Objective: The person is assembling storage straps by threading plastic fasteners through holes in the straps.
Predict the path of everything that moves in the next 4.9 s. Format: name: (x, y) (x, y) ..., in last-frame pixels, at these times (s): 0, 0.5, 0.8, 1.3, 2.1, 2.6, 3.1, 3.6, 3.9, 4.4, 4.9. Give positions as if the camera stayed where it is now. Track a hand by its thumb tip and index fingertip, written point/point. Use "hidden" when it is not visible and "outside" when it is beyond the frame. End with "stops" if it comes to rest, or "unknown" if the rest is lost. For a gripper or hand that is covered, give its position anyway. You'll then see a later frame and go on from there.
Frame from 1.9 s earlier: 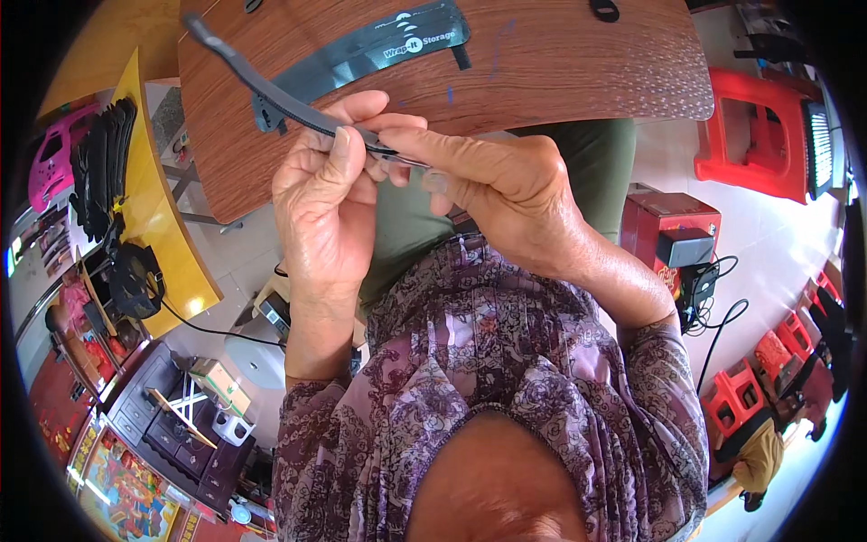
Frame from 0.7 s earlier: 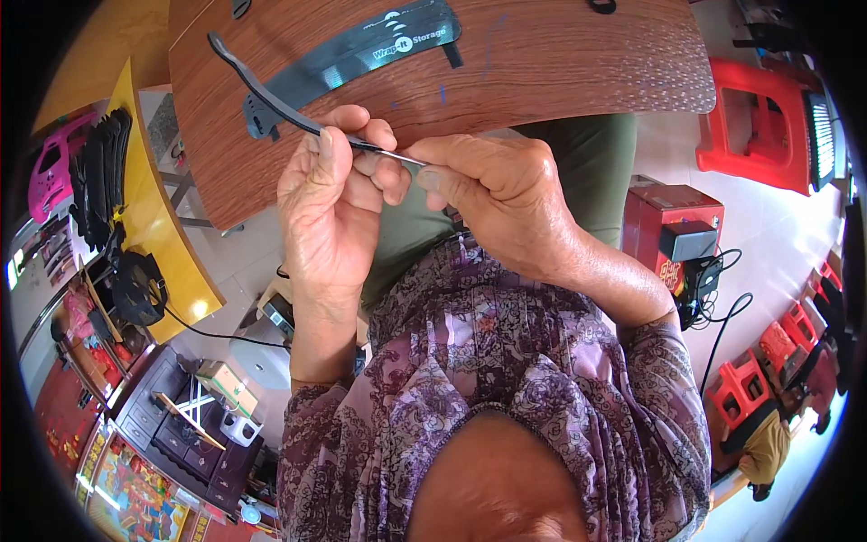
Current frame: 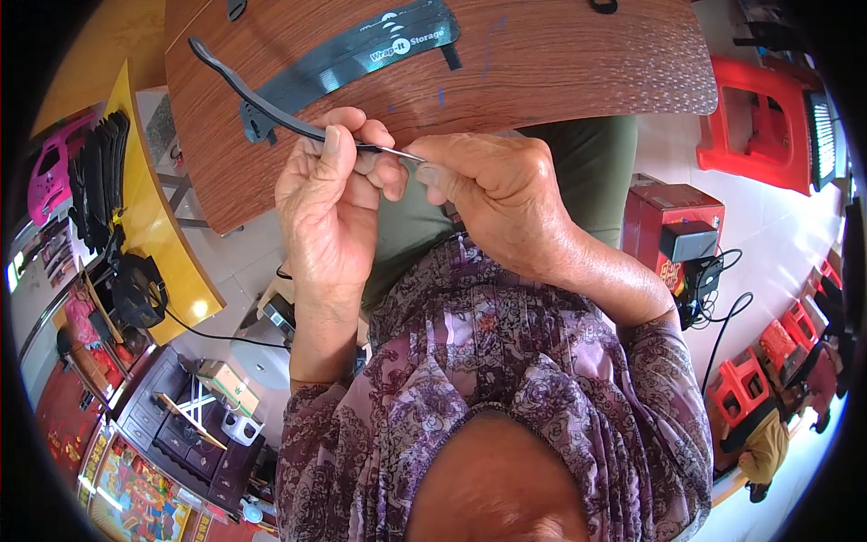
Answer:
gray Wrap-It strap: (271, 111) (261, 118) (268, 107) (303, 95) (307, 90) (309, 89) (283, 102) (279, 101) (261, 115) (260, 112) (254, 119)
thin metal pick tool: (408, 156) (386, 150) hidden hidden (414, 163) (409, 160) (404, 157) (410, 160) (410, 156) (411, 164) hidden
left hand: (324, 131)/(357, 114) (339, 139)/(357, 116) (345, 132)/(366, 109) (339, 125)/(382, 114) (333, 138)/(371, 117) (335, 141)/(367, 116) (342, 139)/(363, 116) (352, 150)/(364, 128) (360, 157)/(363, 131) (365, 154)/(367, 140) (362, 160)/(358, 138)
right hand: (443, 170)/(424, 160) (444, 184)/(401, 122) (441, 186)/(396, 137) (438, 180)/(385, 151) (440, 179)/(391, 136) (450, 182)/(394, 136) (447, 172)/(397, 134) (452, 187)/(433, 161) (468, 175)/(428, 147) (433, 183)/(432, 185) (453, 191)/(381, 131)

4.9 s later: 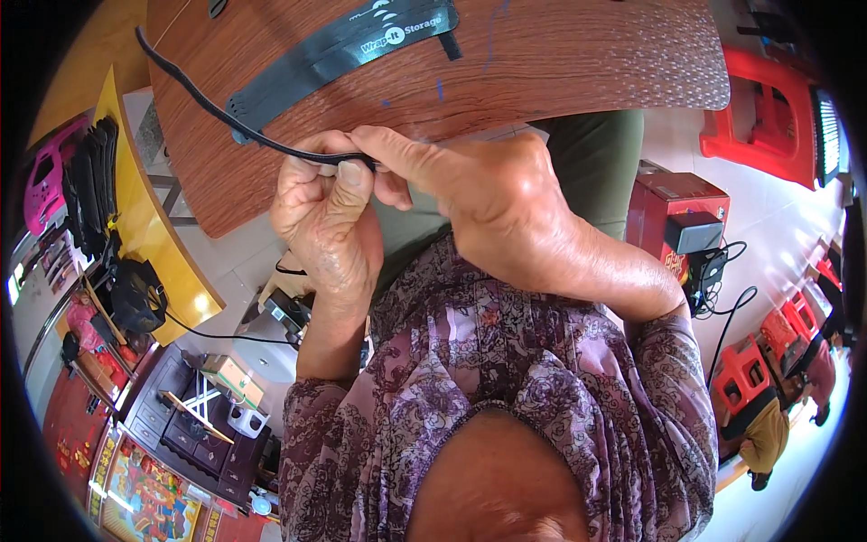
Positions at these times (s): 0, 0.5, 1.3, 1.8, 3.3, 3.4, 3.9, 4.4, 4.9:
gray Wrap-It strap: (237, 125) (304, 81) (324, 63) (326, 64) (360, 84) (370, 80) (329, 85) (341, 84) (339, 85)
thin metal pick tool: hidden hidden hidden hidden (399, 123) (392, 124) (376, 154) (390, 136) (382, 147)
left hand: (356, 162)/(351, 137) (347, 146)/(317, 124) (359, 144)/(362, 135) (361, 147)/(367, 143) (363, 173)/(361, 169) (353, 172)/(357, 170) (362, 172)/(354, 173) (357, 169)/(344, 170) (368, 171)/(353, 170)
right hand: (454, 190)/(375, 129) (431, 166)/(374, 133) (439, 176)/(392, 132) (434, 165)/(392, 126) (396, 160)/(395, 165) (394, 158)/(384, 162) (394, 173)/(400, 166) stops

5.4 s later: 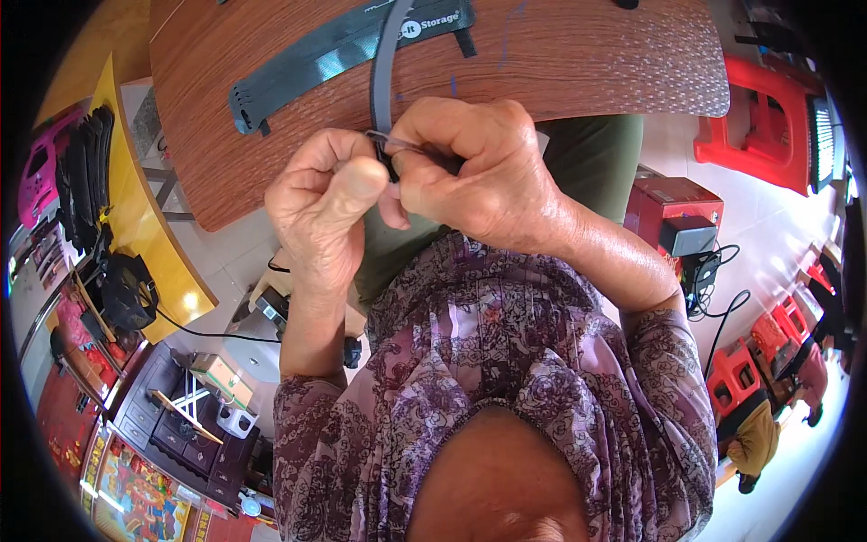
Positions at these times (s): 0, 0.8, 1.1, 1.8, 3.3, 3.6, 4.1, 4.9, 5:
gray Wrap-It strap: (382, 70) (328, 86) (364, 90) (378, 98) (135, 174) (133, 176) (122, 144) (113, 118) (117, 119)
thin metal pick tool: (398, 141) (397, 153) (406, 170) (392, 212) hidden outside outside hidden hidden
left hand: (349, 148)/(367, 155) (373, 185)/(350, 197) (376, 187)/(351, 199) (376, 222)/(386, 218) (131, 249)/(148, 249) (137, 250)/(154, 246) (124, 235)/(145, 229) (111, 224)/(142, 213) (117, 219)/(152, 202)
right hand: (410, 163)/(416, 168) (404, 187)/(408, 171) (409, 215)/(420, 195) (405, 263)/(427, 208) unknown

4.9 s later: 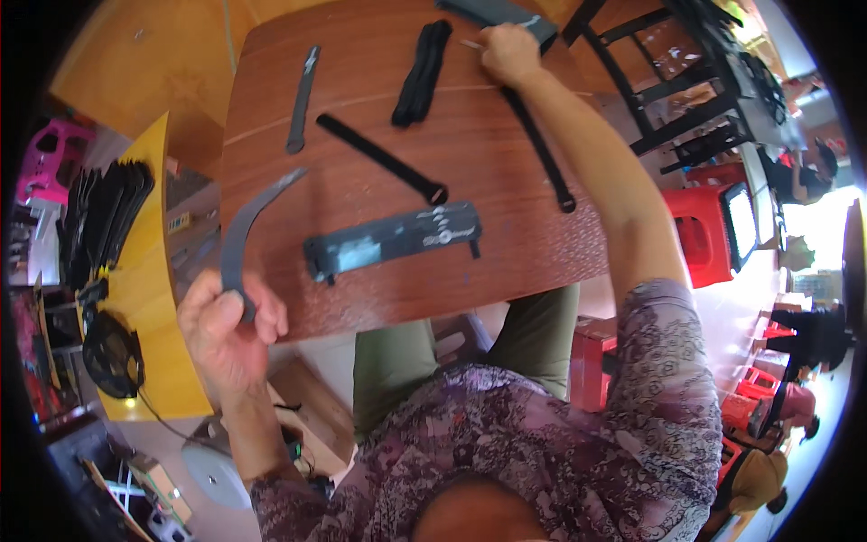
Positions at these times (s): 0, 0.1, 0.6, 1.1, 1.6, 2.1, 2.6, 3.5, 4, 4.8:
gray Wrap-It strap: (248, 214) (257, 220) (308, 334) (398, 312) (403, 291) (396, 268) (395, 265) (399, 255) (399, 254) (391, 258)
left hand: (225, 296)/(245, 302) (239, 297)/(262, 299) (265, 420)/(288, 408) (337, 332)/(340, 327) (332, 311)/(334, 303) (318, 288)/(316, 282) (314, 277)/(321, 276) (308, 274)/(309, 274) stops
right hand: (485, 45)/(491, 44) (477, 47)/(483, 43) (381, 318)/(361, 283) (473, 296)/(468, 288) (479, 272)/(473, 266) (481, 253)/(475, 248) (490, 245)/(483, 243) (486, 241)/(484, 244) (482, 236)/(481, 242) (484, 233)/(482, 237)

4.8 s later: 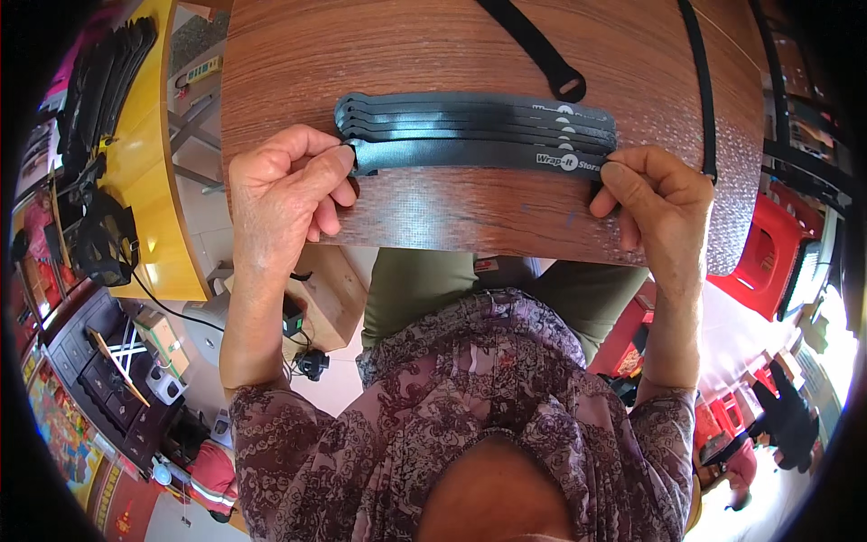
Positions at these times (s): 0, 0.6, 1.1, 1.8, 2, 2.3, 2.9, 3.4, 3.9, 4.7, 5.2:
gray Wrap-It strap: (474, 154) (491, 154) (495, 153) (481, 154) (475, 152) (474, 151) (471, 152) (485, 152) (495, 152) (493, 152) (506, 155)
left hand: (342, 148)/(347, 158) (332, 145)/(336, 155) (334, 140)/(338, 148) (345, 143)/(349, 153) (346, 146)/(351, 157) (348, 145)/(348, 160) (339, 151)/(330, 155) stops
right hand: (611, 166)/(604, 168) (608, 166)/(602, 174) (608, 168)/(604, 178) (609, 167)/(604, 171) (609, 166)/(604, 169) (608, 165)/(603, 169) (607, 165)/(603, 173) (599, 165)/(595, 172) (599, 171)/(609, 177) (612, 173)/(613, 176) (642, 180)/(653, 167)

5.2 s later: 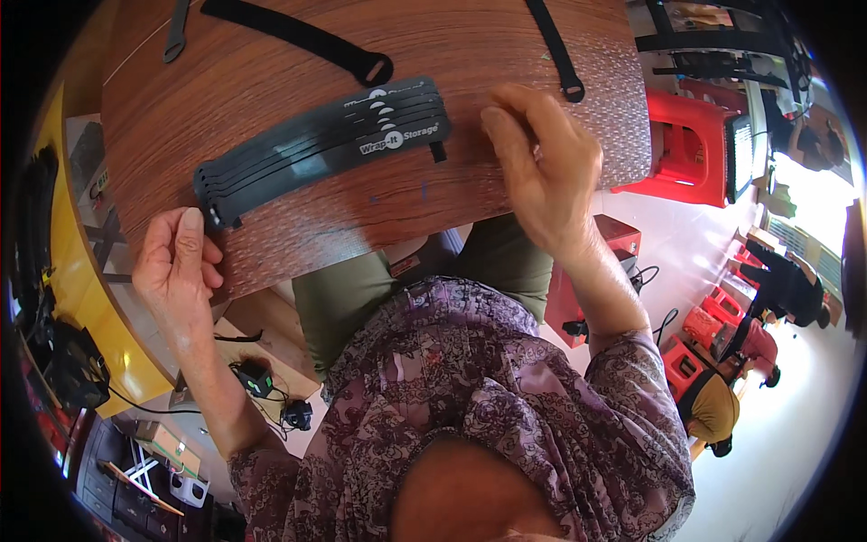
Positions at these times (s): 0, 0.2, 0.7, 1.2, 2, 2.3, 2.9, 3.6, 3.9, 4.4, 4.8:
gray Wrap-It strap with black back: (301, 34) (301, 34) (301, 34) (235, 10) outside (234, 12) (217, 244) (318, 222) (334, 190) (314, 194) (312, 181)
left hand: (202, 214)/(204, 222) (240, 230)/(203, 192) (307, 243)/(262, 165) (395, 39)/(340, 29) (309, 33)/(302, 29) (180, 38)/(182, 38) (141, 330)/(114, 295) (234, 261)/(235, 254) (228, 242)/(227, 238) (228, 235)/(224, 234) (224, 222)/(220, 222)
right hand: (485, 123)/(494, 106) (398, 205)/(400, 114) (426, 178)/(442, 103) (476, 67)/(470, 58) (486, 107)/(482, 97) (487, 91)/(482, 81) (314, 225)/(292, 192) (414, 206)/(415, 185) (442, 171)/(438, 154) (448, 152)/(441, 146) (445, 141)/(441, 138)

